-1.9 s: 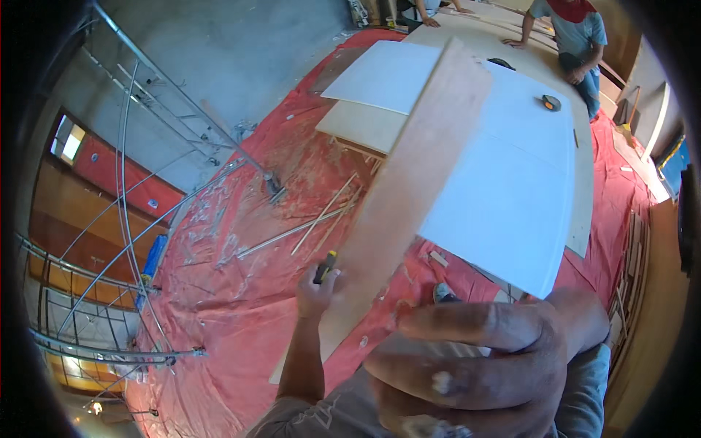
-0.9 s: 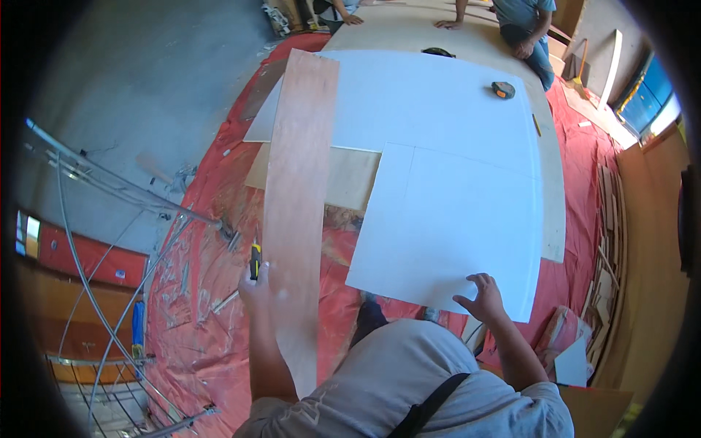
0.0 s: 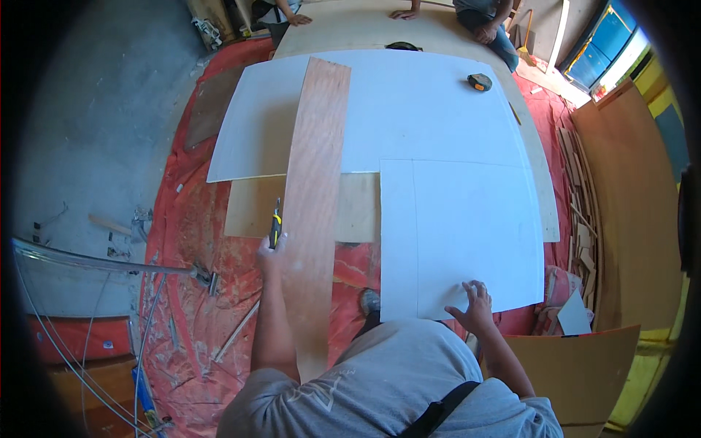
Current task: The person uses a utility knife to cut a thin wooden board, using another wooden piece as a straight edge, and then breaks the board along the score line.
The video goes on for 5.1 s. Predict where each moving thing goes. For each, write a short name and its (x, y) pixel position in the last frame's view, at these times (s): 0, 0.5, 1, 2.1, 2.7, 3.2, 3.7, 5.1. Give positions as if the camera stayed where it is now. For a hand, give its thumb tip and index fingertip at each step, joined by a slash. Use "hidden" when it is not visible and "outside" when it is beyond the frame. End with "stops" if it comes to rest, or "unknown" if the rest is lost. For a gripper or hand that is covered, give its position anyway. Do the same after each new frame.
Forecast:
long brown plywood plank: (311, 214) (333, 177) (449, 173) (584, 223) (595, 278) (626, 325) (637, 253) outside
black and yellow utility knife: (275, 228) (286, 204) (411, 113) (423, 335) (457, 291) (502, 276) (562, 276) outside
left hand: (284, 233)/(277, 241) (297, 211)/(290, 212) (420, 128)/(395, 117) (432, 342)/(415, 341) (459, 300)/(446, 291) (503, 285)/(493, 276) (570, 283)/(559, 276) outside
right hand: (448, 311)/(466, 284) (415, 278)/(425, 261) (461, 233)/(437, 241) (598, 252)/(589, 257) (616, 334)/(613, 340) unknown

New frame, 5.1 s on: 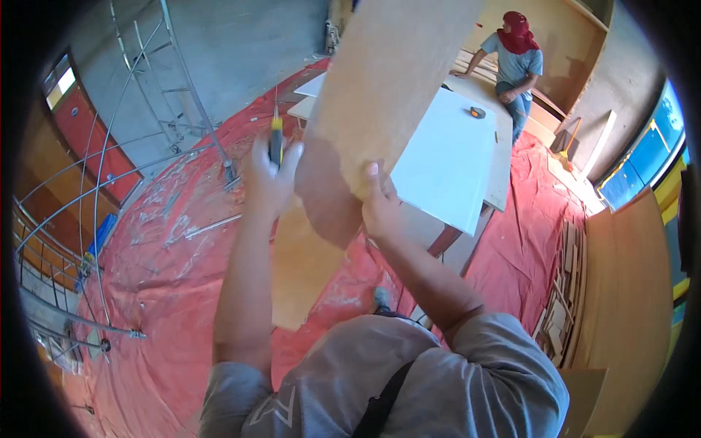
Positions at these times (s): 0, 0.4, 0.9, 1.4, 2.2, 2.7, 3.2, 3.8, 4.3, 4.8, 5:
long brown plywood plank: (350, 153) (356, 186) (369, 201) (378, 196) (382, 198) (379, 202) (379, 202) (377, 207) (377, 206) (387, 201) (394, 192)
black and yellow utility knife: (276, 139) (296, 243) (323, 226) (331, 227) (338, 228) (336, 230) (336, 228) (338, 226) (337, 228) (375, 141) (392, 127)
left hand: (293, 152)/(277, 153) (303, 244)/(292, 246) (332, 226)/(323, 232) (340, 228)/(332, 233) (345, 227)/(336, 233) (344, 228)/(336, 234) (344, 228)/(335, 233) (344, 224)/(337, 230) (343, 226)/(336, 231) (374, 143)/(373, 143) (391, 129)/(391, 131)
right hand: (366, 175)/(368, 163) (381, 181)/(367, 185) (390, 200)/(397, 213) (384, 149)/(394, 140) (391, 148)/(405, 134) (392, 148)/(405, 134) (393, 148)/(406, 135) (394, 148)/(407, 134) (397, 143)/(406, 134) stops

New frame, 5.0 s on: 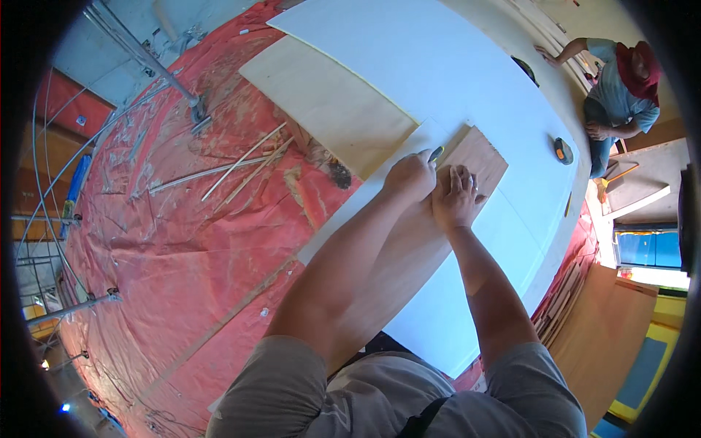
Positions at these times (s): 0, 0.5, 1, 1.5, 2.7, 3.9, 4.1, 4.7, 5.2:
long brown plywood plank: (394, 268) (401, 267) (406, 272) (383, 281) (405, 265) (379, 274) (396, 267) (407, 269) (379, 284)
black and yellow utility knife: (435, 154) (454, 149) (425, 184) (387, 227) (456, 149) (386, 208) (444, 152) (391, 218) (341, 278)
left hand: (432, 163)/(429, 157) (448, 156)/(448, 148) (452, 166)/(448, 162) (381, 236)/(380, 229) (449, 156)/(448, 147) (374, 222)/(378, 204) (436, 163)/(435, 152) (448, 163)/(446, 156) (330, 296)/(334, 274)

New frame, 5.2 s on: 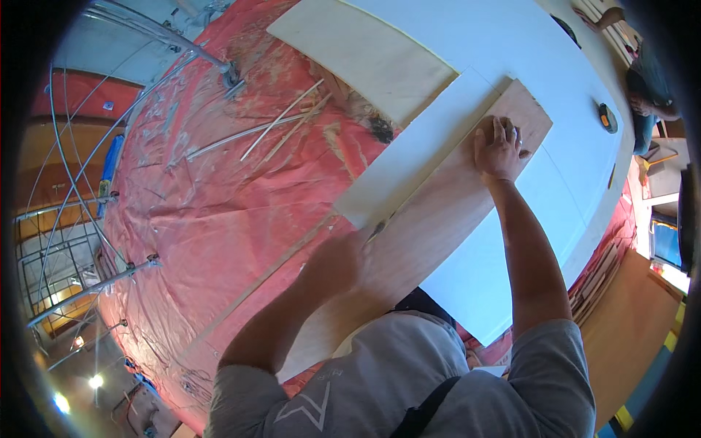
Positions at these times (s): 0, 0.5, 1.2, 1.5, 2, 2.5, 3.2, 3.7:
long brown plywood plank: (416, 239) (409, 229) (436, 220) (416, 228) (399, 235) (418, 207) (477, 196) (587, 310)
black and yellow utility knife: (376, 230) (407, 166) (490, 100) (430, 169) (295, 270) (323, 228) (338, 279) (415, 332)
left hand: (364, 249)/(368, 226) (396, 184)/(399, 162) (482, 110)/(480, 104) (421, 180)/(424, 168) (293, 283)/(289, 265) (331, 248)/(320, 241) (355, 284)/(338, 266) (422, 342)/(418, 328)
right hand: (481, 134)/(498, 119) (477, 131)/(494, 117) (477, 138)/(493, 121) (477, 134)/(495, 118) (474, 132)/(492, 118) (470, 151)/(488, 135) (530, 220)/(496, 208) (591, 364)/(582, 333)

